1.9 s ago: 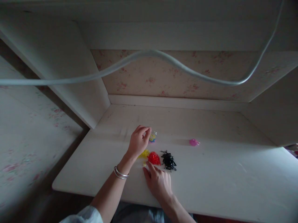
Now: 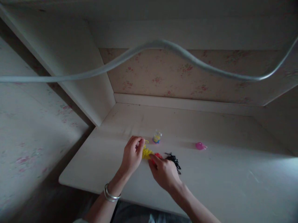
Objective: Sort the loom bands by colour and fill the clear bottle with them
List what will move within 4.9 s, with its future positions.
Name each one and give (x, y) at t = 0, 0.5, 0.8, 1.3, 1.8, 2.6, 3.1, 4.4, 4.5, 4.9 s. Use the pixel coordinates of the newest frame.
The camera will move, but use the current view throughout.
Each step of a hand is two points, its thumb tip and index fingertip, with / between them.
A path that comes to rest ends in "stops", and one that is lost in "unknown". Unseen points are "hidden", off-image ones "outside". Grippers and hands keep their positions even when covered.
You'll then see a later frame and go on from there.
yellow loom band: (147, 142) (160, 130) hidden hidden hidden hidden hidden hidden hidden hidden
yellow loom band: hidden hidden hidden (144, 154) (160, 134) (160, 132) hidden hidden hidden hidden
yellow loom band: hidden hidden hidden hidden (141, 155) (138, 156) (147, 139) hidden hidden hidden
left hand: (143, 141)/(145, 142) (159, 130)/(160, 130) (155, 130)/(157, 130) (137, 153)/(139, 152) (138, 158)/(140, 157) (135, 158)/(137, 158) (143, 140)/(145, 139) (137, 155)/(139, 153) (137, 156)/(139, 154) (137, 157)/(140, 154)
right hand: (152, 159)/(150, 157) (148, 163)/(146, 163) (149, 161)/(146, 161) (148, 155)/(146, 158) (164, 137)/(162, 137) (164, 131)/(162, 130) (149, 161)/(148, 162) (148, 153)/(146, 156) (149, 151)/(147, 154) (144, 154)/(145, 157)

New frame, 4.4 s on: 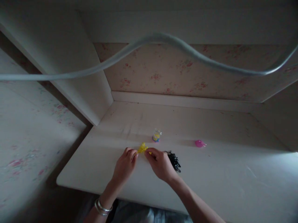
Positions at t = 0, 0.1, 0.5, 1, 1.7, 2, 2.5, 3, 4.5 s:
yellow loom band: (145, 151) (146, 149) (142, 153) (141, 156) (141, 153) (160, 132) (157, 134) hidden hidden
yellow loom band: hidden hidden hidden hidden (137, 153) (137, 152) (137, 153) (148, 136) hidden
left hand: (136, 154)/(138, 152) (137, 156)/(138, 153) (137, 157)/(140, 154) (136, 156)/(139, 155) (134, 154)/(136, 153) (134, 155)/(136, 153) (134, 154)/(136, 153) (145, 138)/(146, 138) (138, 156)/(141, 153)
right hand: (147, 153)/(145, 156) (148, 151)/(146, 154) (144, 154)/(144, 156) (146, 160)/(144, 160) (144, 154)/(143, 157) (162, 133)/(162, 132) (161, 130)/(160, 128) (164, 155)/(161, 154) (149, 153)/(149, 156)

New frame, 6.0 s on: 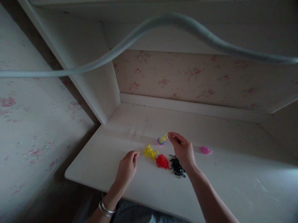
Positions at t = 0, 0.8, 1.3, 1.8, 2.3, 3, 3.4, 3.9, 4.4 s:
yellow loom band: (141, 154) (156, 138) (168, 132) hidden hidden hidden hidden hidden hidden
yellow loom band: hidden hidden hidden hidden (158, 149) (165, 134) hidden hidden hidden
yellow loom band: hidden hidden hidden hidden hidden (144, 154) (145, 149) (166, 131) (167, 134)
left hand: (137, 155)/(138, 155) (154, 138)/(155, 136) (166, 133)/(169, 128) (157, 133)/(160, 130) (143, 154)/(146, 150) (142, 157)/(144, 157) (143, 150)/(144, 150) (160, 130)/(163, 130) (161, 133)/(166, 132)
right hand: (170, 136)/(168, 135) (173, 150)/(169, 149) (174, 159)/(169, 160) (162, 152)/(162, 155) (162, 150)/(160, 154) (169, 134)/(166, 135) (174, 138)/(172, 139) (179, 166)/(175, 165) (181, 164)/(176, 164)

